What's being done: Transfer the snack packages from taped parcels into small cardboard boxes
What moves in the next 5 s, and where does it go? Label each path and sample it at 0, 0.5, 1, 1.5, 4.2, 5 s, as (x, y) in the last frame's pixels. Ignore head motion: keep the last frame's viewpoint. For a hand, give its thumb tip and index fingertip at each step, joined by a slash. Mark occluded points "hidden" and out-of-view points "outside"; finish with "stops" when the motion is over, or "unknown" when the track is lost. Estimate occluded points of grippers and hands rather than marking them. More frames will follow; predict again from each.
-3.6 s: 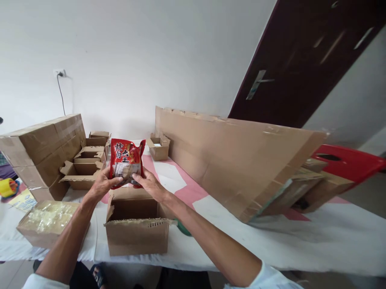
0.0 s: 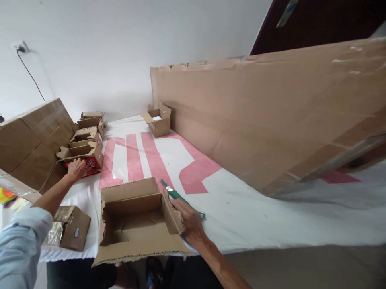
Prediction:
open empty cardboard box: (138, 222) (146, 230) (101, 175) (78, 173) (68, 182) (68, 182)
small taped cardboard parcel: (68, 228) (68, 228) (68, 228) (68, 228) (116, 213) (124, 217)
green utility knife: (178, 197) (178, 197) (178, 197) (178, 197) (178, 197) (156, 205)
left hand: (88, 168)/(86, 164) (139, 258)/(136, 234) (87, 189)/(91, 191) (67, 183)/(71, 182) (82, 222)/(85, 219) (87, 225)/(88, 226)
right hand: (172, 207)/(167, 210) (172, 209)/(168, 212) (171, 207)/(166, 206) (171, 208)/(166, 206) (175, 208)/(172, 198) (164, 208)/(161, 214)

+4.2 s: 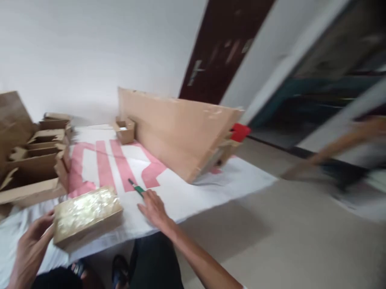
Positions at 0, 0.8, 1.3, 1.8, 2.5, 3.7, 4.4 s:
small taped cardboard parcel: (87, 217) (77, 231) (74, 229) (72, 230) (70, 233) (85, 222) (90, 215)
green utility knife: (139, 190) (126, 200) (116, 195) (106, 196) (86, 202) (127, 183) (147, 181)
left hand: (56, 225)/(54, 226) (61, 228)/(58, 232) (64, 233)/(65, 222) unknown
right hand: (140, 203)/(138, 195) (133, 202)/(130, 209) (121, 203)/(120, 205) (112, 196)/(114, 197) (92, 202)/(96, 205) (125, 185)/(132, 183) (150, 183)/(154, 190)

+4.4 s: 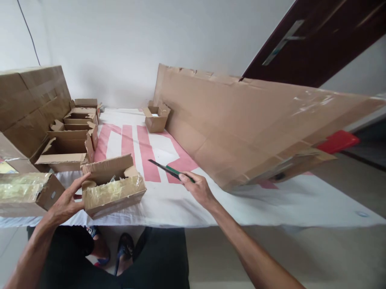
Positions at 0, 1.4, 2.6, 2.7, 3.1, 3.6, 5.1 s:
green utility knife: (173, 171) (158, 184) (158, 184) (158, 184) (163, 186) (164, 211) (144, 211)
left hand: (93, 199)/(91, 174) (93, 197)/(87, 173) (109, 200)/(111, 206) (107, 199)/(109, 203) (114, 193)/(111, 200) (116, 187)/(110, 195) (115, 190)/(118, 197)
right hand: (177, 175)/(178, 182) (133, 217)/(132, 209) (145, 179)/(139, 181) (152, 181)/(153, 178) (165, 195)/(165, 190) (164, 216)/(158, 209) (147, 215)/(143, 206)

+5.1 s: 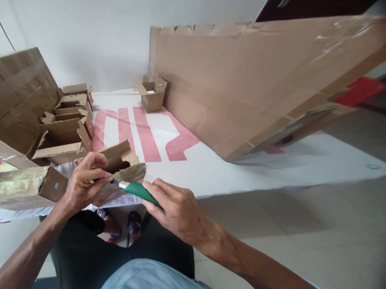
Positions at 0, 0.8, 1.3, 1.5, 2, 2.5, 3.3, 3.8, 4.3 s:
small taped cardboard parcel: (115, 171) (112, 175) (112, 175) (112, 175) (112, 175) (113, 178) (116, 182) (114, 180) (115, 184)
green utility knife: (139, 191) (186, 164) (184, 168) (182, 168) (176, 168) (168, 163) hidden hidden (171, 180)
left hand: (111, 176)/(114, 182) (134, 201)/(142, 208) (136, 211)/(125, 223) (130, 214)/(128, 221) (95, 198)/(98, 204) (102, 191)/(91, 165) (92, 180)/(92, 167) (82, 187)/(83, 175) (99, 198)/(91, 171)
right hand: (146, 195)/(141, 186) (182, 169)/(180, 164) (179, 173)/(177, 168) (178, 173)/(175, 170) (172, 174)/(169, 169) (171, 168)/(172, 168) (126, 174)/(130, 174) (137, 172)/(138, 171) unknown

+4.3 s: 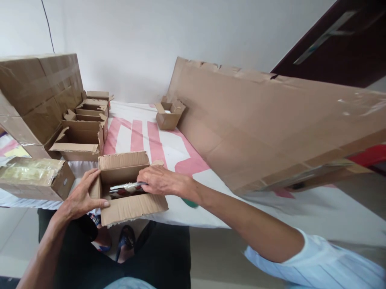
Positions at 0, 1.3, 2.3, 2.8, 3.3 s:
white Super Meal snack pouch: hidden (128, 135) (116, 133) (115, 146) (125, 104)
left hand: (108, 200)/(104, 171) (115, 158)/(111, 139) (106, 135)/(103, 131) (108, 144)/(104, 143) (104, 117)/(100, 107)

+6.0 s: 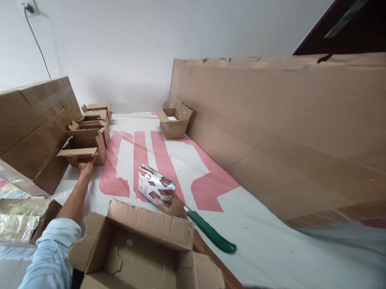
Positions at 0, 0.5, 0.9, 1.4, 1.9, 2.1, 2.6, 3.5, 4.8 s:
small taped cardboard parcel: (142, 253) (142, 253) (142, 253) (142, 253) (136, 257) (136, 254) (119, 211) (154, 203) (82, 169)
white Super Meal snack pouch: hidden hidden hidden (121, 183) (89, 164) (88, 161) (76, 185) (91, 173) hidden
taped cardboard parcel with white sticker: (25, 220) (25, 220) (25, 220) (25, 220) (25, 220) (25, 220) (13, 231) (10, 242) (10, 242)

